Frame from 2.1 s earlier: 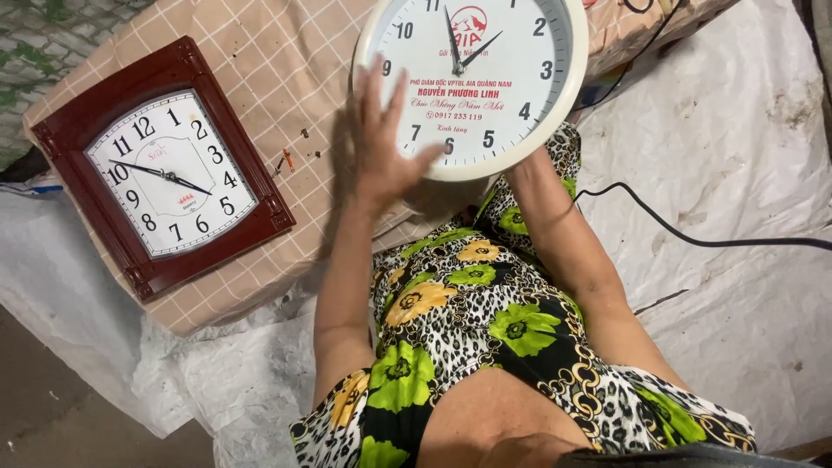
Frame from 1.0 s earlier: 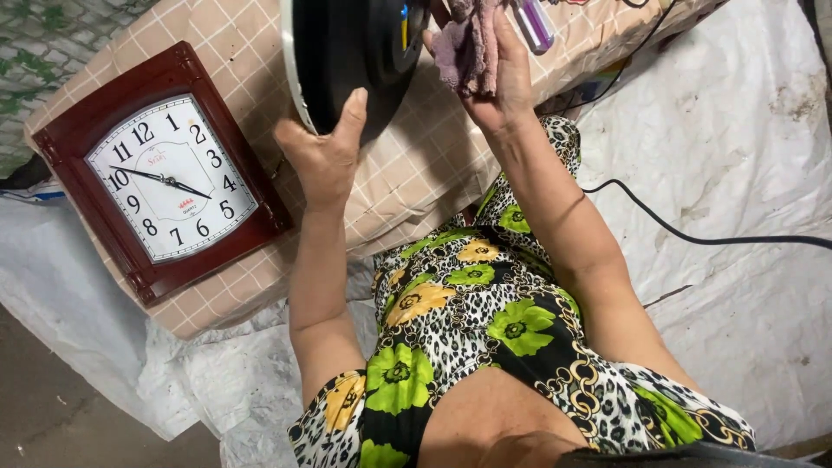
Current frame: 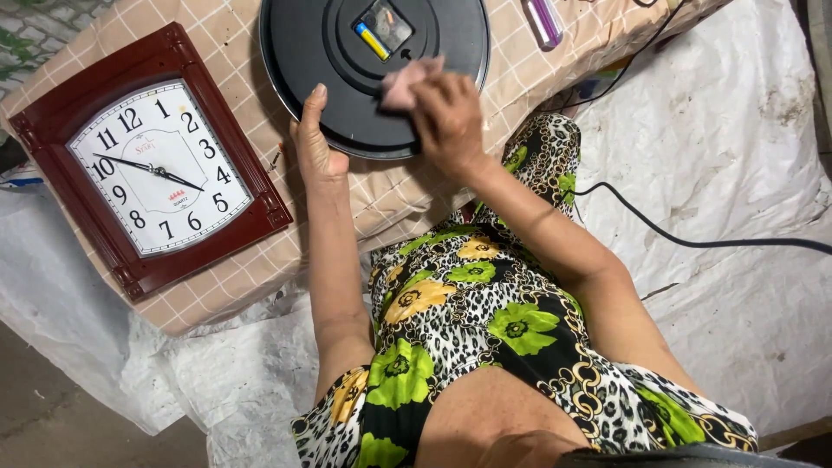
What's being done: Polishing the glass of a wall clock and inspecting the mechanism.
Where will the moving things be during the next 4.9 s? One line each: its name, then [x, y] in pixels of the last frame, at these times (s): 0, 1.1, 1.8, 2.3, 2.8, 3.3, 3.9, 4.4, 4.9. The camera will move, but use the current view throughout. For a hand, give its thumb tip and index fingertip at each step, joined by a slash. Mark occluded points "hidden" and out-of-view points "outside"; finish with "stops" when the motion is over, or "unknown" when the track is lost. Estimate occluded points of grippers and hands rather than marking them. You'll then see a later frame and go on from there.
pink cleaning cloth: [410, 83] [353, 122] [467, 111] [469, 59] [472, 6] [469, 95] [449, 43] [355, 40] [252, 37]
left hand: [320, 97]/[320, 89] [286, 103]/[312, 78] [284, 104]/[302, 75] [281, 101]/[298, 74] [281, 94]/[298, 77] [286, 103]/[299, 87] [281, 108]/[292, 89] [279, 105]/[298, 84] [276, 114]/[299, 99]
right hand: [414, 94]/[416, 82] [364, 155]/[347, 139] [461, 117]/[466, 112] unknown

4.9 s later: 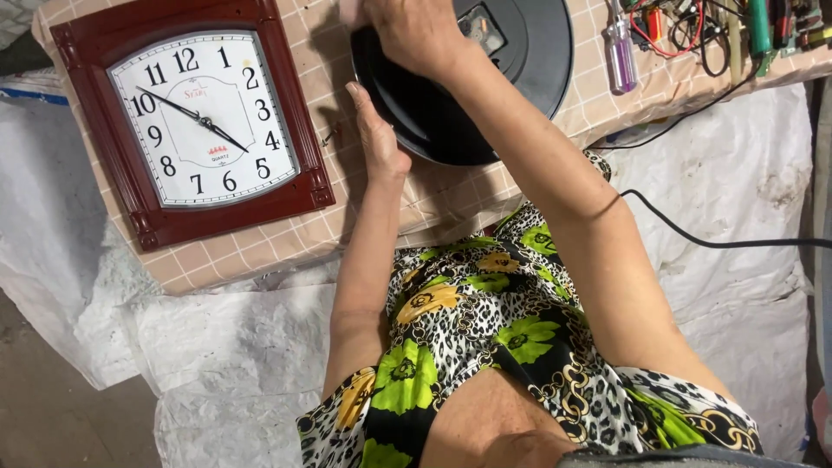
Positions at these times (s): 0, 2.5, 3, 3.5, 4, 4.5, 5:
round white wall clock with black back: [468, 55] [446, 56] [439, 69] [445, 68] [455, 51] [446, 27] [512, 38]
left hand: [350, 92]/[363, 82] [365, 60]/[384, 55] [359, 71]/[374, 68] [373, 93]/[370, 85] [400, 104]/[376, 88] [441, 91]/[420, 51] [490, 110]/[502, 73]

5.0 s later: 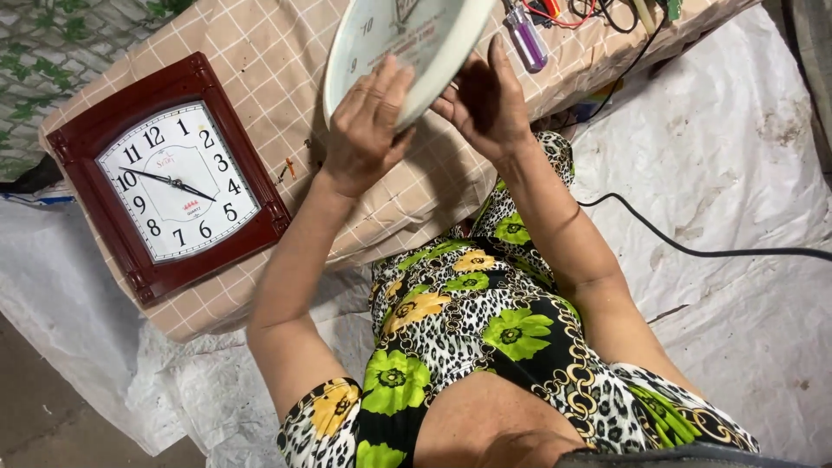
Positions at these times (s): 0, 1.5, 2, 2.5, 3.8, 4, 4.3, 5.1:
round white wall clock with black back: [410, 36] [405, 66] [385, 42] stops
rectangular wall clock with dark red frame: [172, 182] [172, 182] [172, 182] [172, 182] [165, 178] [165, 180] [163, 188] [268, 110]
left hand: [410, 106]/[398, 72] [343, 113]/[293, 80] [313, 94]/[271, 71] [306, 142]/[267, 119] [128, 264]/[121, 266] [138, 260]/[121, 271] [151, 268]/[127, 275] [252, 215]/[222, 205]
right hand: [497, 40]/[434, 34] [496, 62]/[480, 55] [479, 30]/[458, 35] [472, 59]/[488, 22] [309, 199]/[297, 169] [282, 207]/[276, 176] [273, 211]/[261, 177] [398, 161]/[386, 112]

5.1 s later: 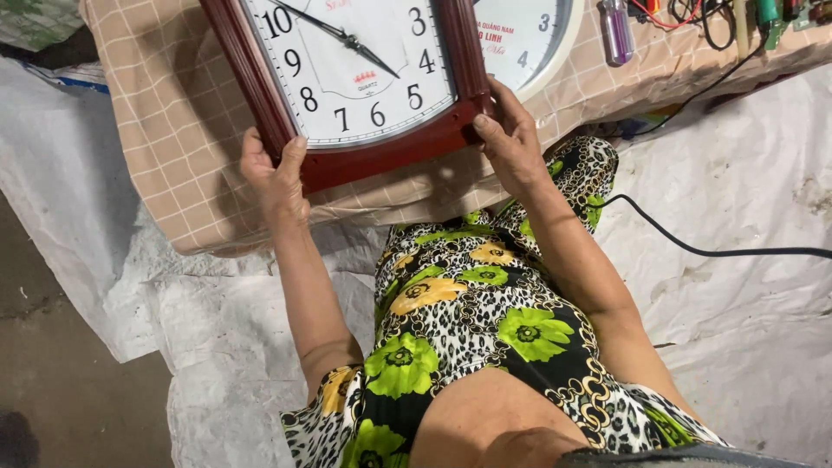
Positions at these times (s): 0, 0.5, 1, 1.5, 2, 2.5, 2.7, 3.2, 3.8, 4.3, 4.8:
round white wall clock with black back: [526, 32] [526, 32] [526, 32] [526, 32] [526, 32] [526, 32] [526, 32] [526, 32] [526, 32] [479, 15] [465, 25]
rectangular wall clock with dark red frame: [348, 39] [429, 23] [461, 20] [474, 17] [476, 18] [476, 16] [456, 16] [407, 15] [198, 65] [199, 82] [203, 73]
left hand: [302, 141]/[274, 123] [366, 119]/[340, 96] [391, 101]/[359, 81] [402, 93]/[386, 85] [405, 91]/[377, 78] [392, 89]/[382, 78] [394, 105]/[375, 77] [360, 124]/[334, 92] [217, 173]/[166, 158] [199, 173]/[171, 171] [179, 162]/[166, 137]
right hand: [471, 124]/[468, 74] [534, 115]/[542, 70] [560, 111]/[569, 70] [574, 107]/[582, 69] [579, 103]/[585, 69] [580, 106]/[583, 69] [570, 104]/[575, 64] [543, 94]/[544, 50] [545, 85]/[556, 63] [550, 76]/[578, 53] [546, 75]/[567, 51]

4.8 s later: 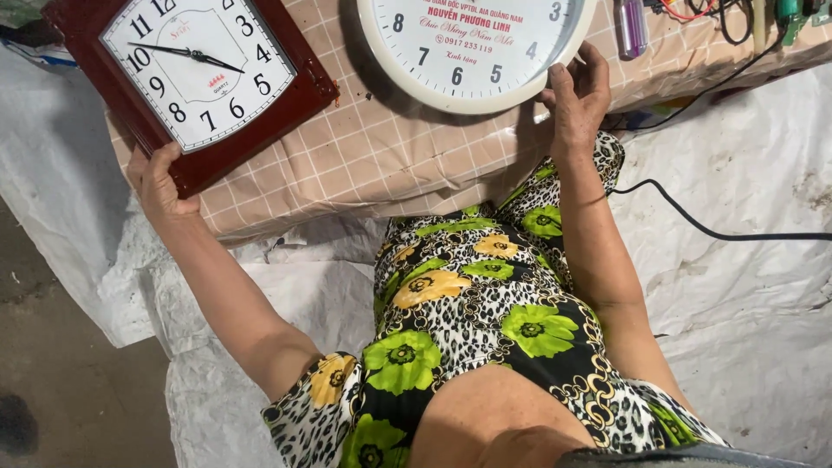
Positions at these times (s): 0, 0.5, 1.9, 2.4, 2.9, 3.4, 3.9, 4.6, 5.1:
round white wall clock with black back: [476, 13] [475, 17] [474, 14] [471, 10] [469, 7] [481, 9] [531, 4] [519, 22] [513, 28]
left hand: [170, 149]/[156, 122] [157, 141]/[129, 111] [352, 88]/[344, 44] [369, 93]/[364, 59] [375, 18]/outside [379, 23]/[370, 0] outside [504, 137]/[489, 60] [521, 105]/[497, 39]
right hand: [553, 66]/[576, 41] [544, 61]/[588, 28] [537, 63]/[582, 26] [535, 63]/[582, 26] [534, 59]/[544, 46] [546, 60]/[544, 46] [594, 60]/[611, 35] [582, 76]/[581, 61] [574, 82]/[571, 71]

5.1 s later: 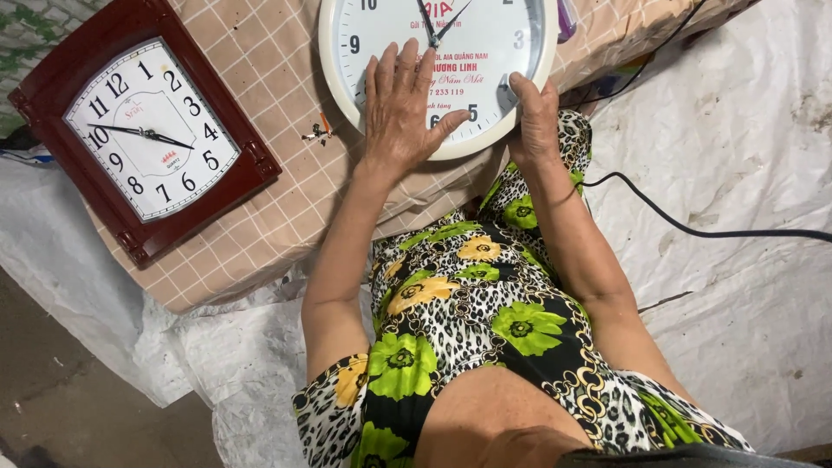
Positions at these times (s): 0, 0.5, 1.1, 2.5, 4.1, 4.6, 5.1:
round white wall clock with black back: [437, 44] [436, 44] [435, 41] [451, 51] [394, 37] [396, 31] [404, 29]
left hand: [468, 114]/[429, 52] [401, 128]/[433, 92] [413, 105]/[425, 91] [417, 127]/[426, 115] [355, 97]/[341, 104] [353, 93]/[345, 101] [349, 101]/[325, 118]
right hand: [512, 81]/[511, 66] [510, 74]/[506, 60] [551, 62]/[508, 47] [606, 118]/[570, 114] outside unknown

